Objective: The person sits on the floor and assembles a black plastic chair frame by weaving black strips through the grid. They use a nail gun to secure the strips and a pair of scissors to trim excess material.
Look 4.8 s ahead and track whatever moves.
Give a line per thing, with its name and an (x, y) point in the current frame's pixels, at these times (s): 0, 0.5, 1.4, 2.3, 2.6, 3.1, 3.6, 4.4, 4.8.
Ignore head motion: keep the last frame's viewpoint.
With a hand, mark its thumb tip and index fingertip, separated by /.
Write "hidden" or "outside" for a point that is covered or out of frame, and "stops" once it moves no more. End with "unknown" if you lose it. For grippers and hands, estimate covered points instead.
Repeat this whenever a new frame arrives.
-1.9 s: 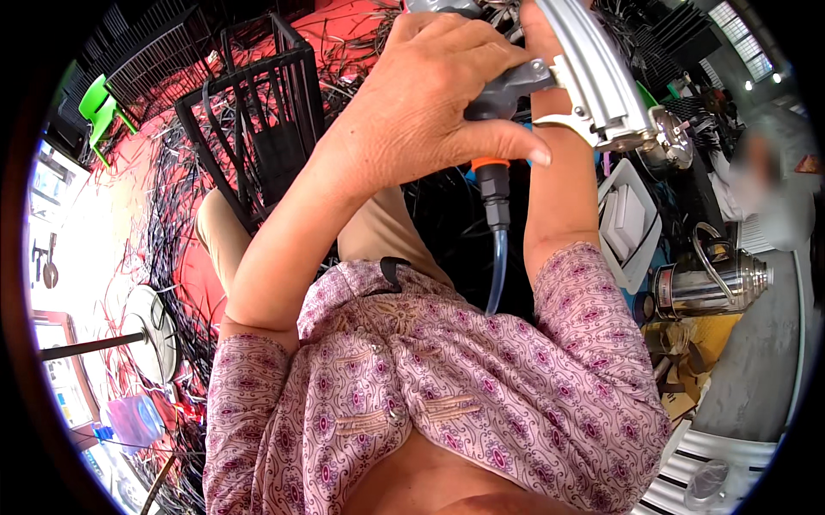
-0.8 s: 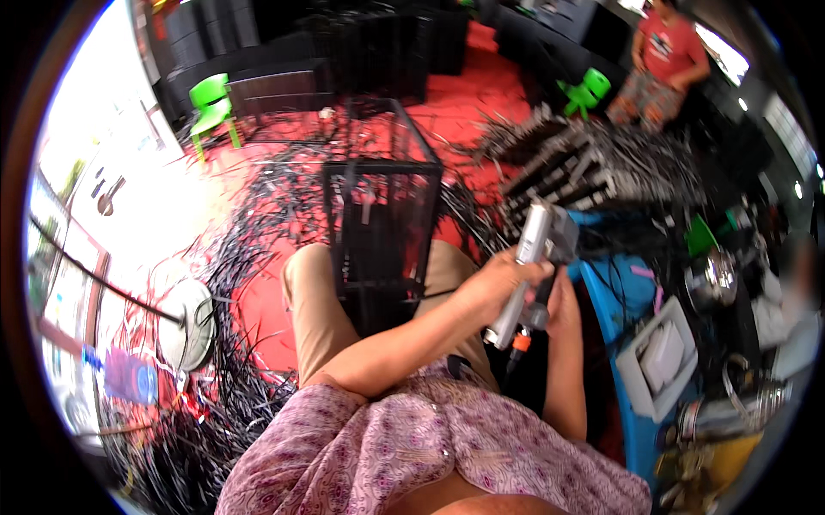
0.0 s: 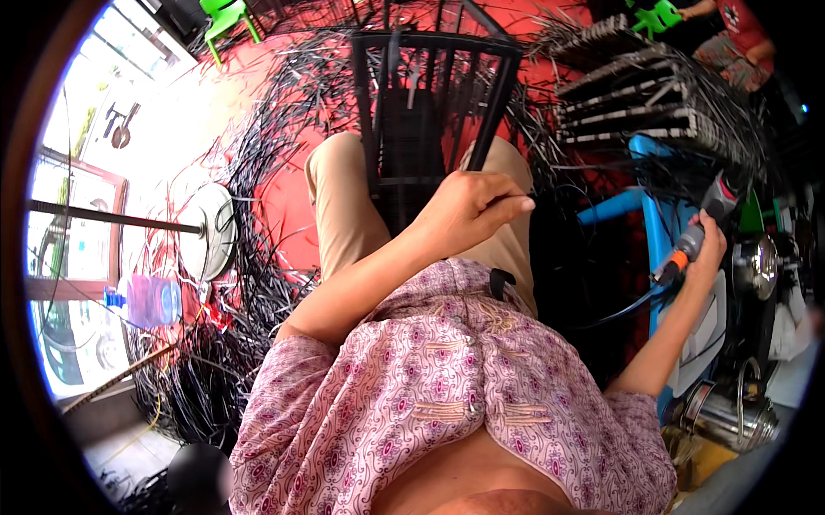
black chair frame: (425, 103) (431, 95) (419, 83) (423, 74) (417, 66) (410, 90) (411, 108) (409, 156) (423, 159)
black plastic weaving strip: hidden (396, 58) (403, 19) (392, 32) (388, 75) (408, 178) stops
left hand: (523, 207)/(518, 202) (404, 94)/(387, 98) (401, 71)/(392, 63) (376, 50)/(377, 45) (380, 97)/(378, 87) (401, 195)/(400, 186) (396, 182)/(398, 185) (389, 189)/(397, 190) (402, 194)/(397, 191)
right hand: (705, 212)/(700, 215) (689, 208)/(695, 218) (374, 54)/(388, 45) (377, 55)/(403, 65) (371, 107)/(398, 111) (390, 197)/(413, 201) (392, 200)/(414, 203) (385, 166)/(385, 172) (386, 150)/(386, 160)

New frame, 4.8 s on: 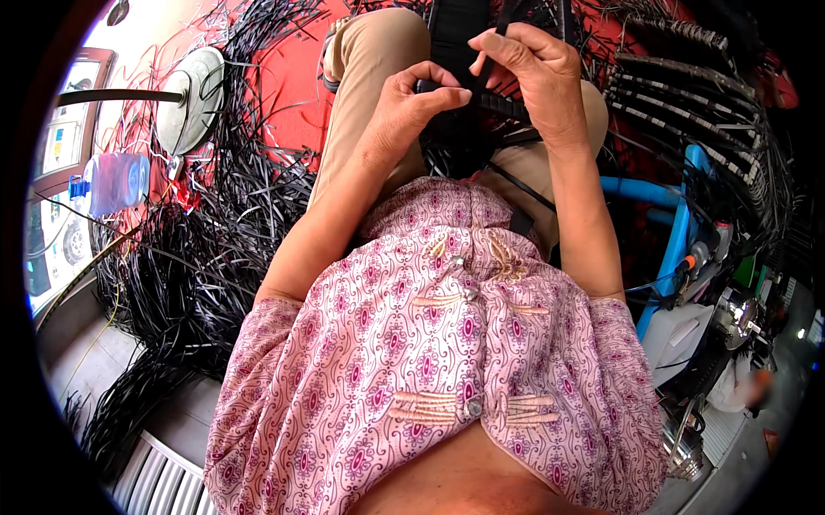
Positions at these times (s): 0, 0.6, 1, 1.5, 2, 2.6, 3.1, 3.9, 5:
black plastic weaving strip: (486, 73) (476, 69) (486, 77) (482, 81) (487, 81) (477, 72) (459, 86) (483, 88) (462, 71)
left hand: (464, 96)/(457, 90) (458, 86)/(452, 90) (459, 91)/(454, 92) (457, 90)/(454, 89) (457, 88)/(455, 92) (461, 93)/(456, 93) (459, 112)/(461, 82) (473, 108)/(463, 87) (426, 48)/(445, 59)
right hand: (485, 39)/(476, 50) (485, 21)/(473, 35) (495, 36)/(478, 51) (482, 47)/(467, 58) (491, 41)/(477, 53) (473, 21)/(468, 36) (450, 87)/(462, 89) (471, 11)/(480, 14) (456, 59)/(470, 74)

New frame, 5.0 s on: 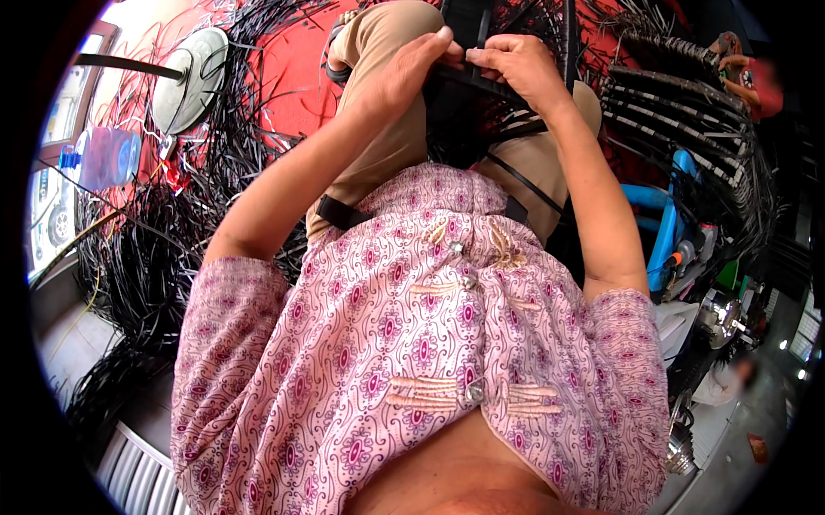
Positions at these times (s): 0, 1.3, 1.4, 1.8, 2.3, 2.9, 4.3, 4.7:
black chair frame: (503, 51) (502, 49) (501, 45) (497, 48) (498, 46) (504, 57) (499, 46) (525, 15)
black plastic weaving strip: (474, 62) (468, 113) (441, 121) (463, 107) (473, 66) (469, 75) (463, 68) (466, 68)
left hand: (445, 36)/(459, 50) (511, 69)/(482, 79) (513, 66)/(478, 82) (504, 37)/(485, 75) (455, 12)/(480, 57) (467, 92)/(472, 71) (456, 61)/(465, 69) (455, 79)/(452, 75)
right hand: (470, 51)/(481, 66) (473, 116)/(471, 105) (464, 115)/(455, 101) (468, 120)/(469, 111) (476, 56)/(482, 65) (449, 66)/(456, 70) (467, 63)/(477, 67) (484, 62)/(504, 56)

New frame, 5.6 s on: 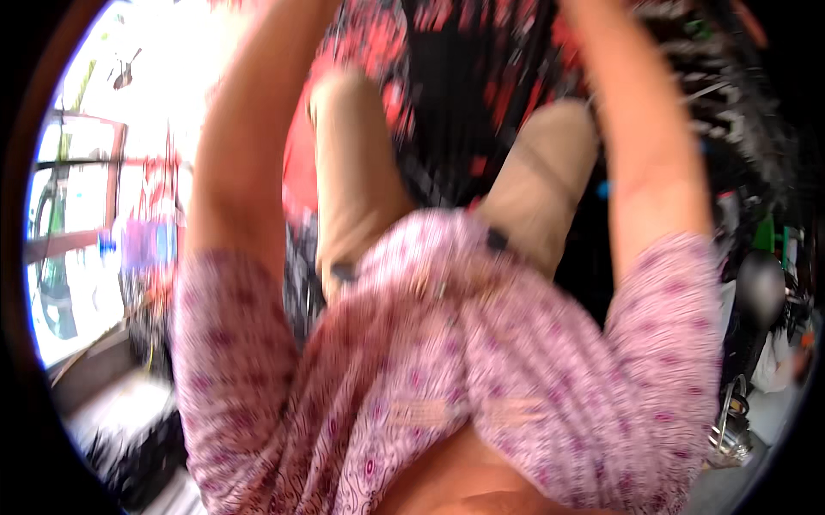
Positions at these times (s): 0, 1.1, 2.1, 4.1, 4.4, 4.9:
gray pneumatic nail gun: hidden (717, 227) (740, 199) (461, 36) (460, 35) (632, 95)
black chair frame: (470, 77) (469, 55) (463, 59) (445, 37) (443, 38) (472, 70)
right hand: outside (707, 222)/(716, 237) (701, 220)/(713, 204) (435, 91)/(452, 76) (433, 86)/(448, 80) (618, 104)/(616, 99)

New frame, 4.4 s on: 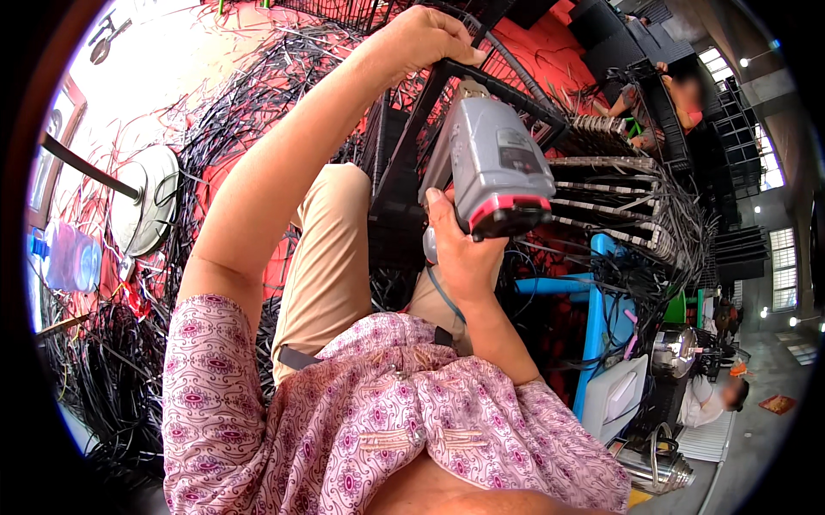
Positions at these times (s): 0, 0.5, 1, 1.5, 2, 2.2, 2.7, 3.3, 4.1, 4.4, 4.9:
gray pneumatic nail gun: (482, 165) (600, 254) (621, 297) (631, 305) stops
black chair frame: (442, 135) (459, 174) (464, 156) (475, 152) (493, 150) (506, 153) (488, 151) (486, 158) (486, 158) (486, 158) (454, 148)
pink-handled scissors: (633, 330) (633, 330) (633, 330) (636, 334) (638, 338) (639, 340) (666, 304) (682, 336) (586, 283) (591, 293) (527, 116)
left hand: (481, 57)/(465, 62) (474, 52)/(461, 51) (451, 49)/(439, 46) (449, 67)/(438, 62) (450, 86)/(471, 77) (454, 85)/(474, 75) (461, 87)/(468, 73) (545, 162)/(554, 135) (575, 266)/(581, 249) (567, 263)/(574, 226) (426, 221)/(445, 217)
right hand: (431, 195)/(446, 192) (593, 257)/(589, 245) (619, 280)/(641, 286) (639, 317)/(640, 319) (637, 328)/(635, 334) (639, 328)/(636, 333) (663, 320)/(659, 321) (679, 357)/(691, 350) (561, 333)/(571, 246) (535, 330)/(555, 242) (512, 140)/(549, 90)

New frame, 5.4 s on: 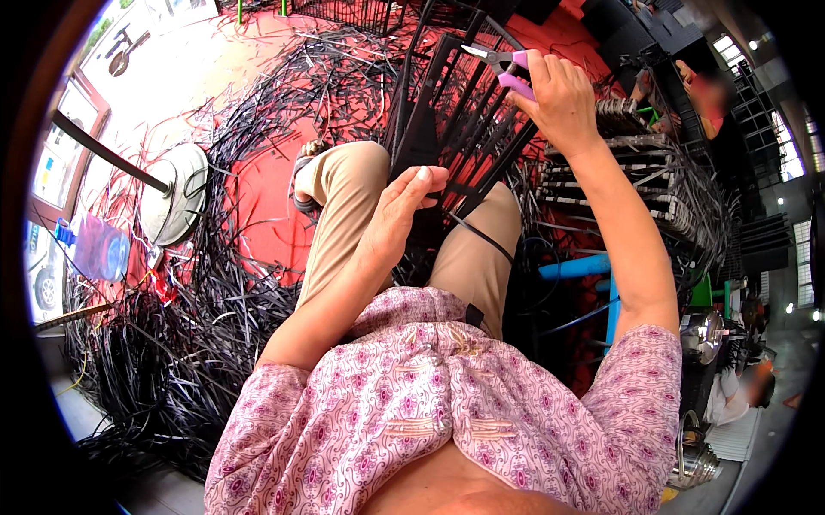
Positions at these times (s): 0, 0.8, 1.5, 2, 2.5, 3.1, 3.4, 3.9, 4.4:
black chair frame: (458, 118) (441, 189) (443, 185) (444, 183) (469, 151) (458, 159) (449, 170) (451, 163) (458, 129)
pink-handled scissors: (505, 66) (662, 275) (660, 317) stops
black plastic weaving strip: hidden hidden hidden (394, 239) (430, 252) (461, 174) (432, 147) (413, 172) (398, 191)
left hand: (422, 170)/(445, 175) (465, 21)/(464, 41) unknown
right hand: (515, 93)/(529, 57) (662, 259)/(690, 282) (388, 233)/(388, 235) (380, 236)/(379, 247) (388, 344)/(372, 311) (471, 207)/(431, 150) (443, 148)/(433, 137) (415, 183)/(409, 185) (403, 204)/(400, 209)

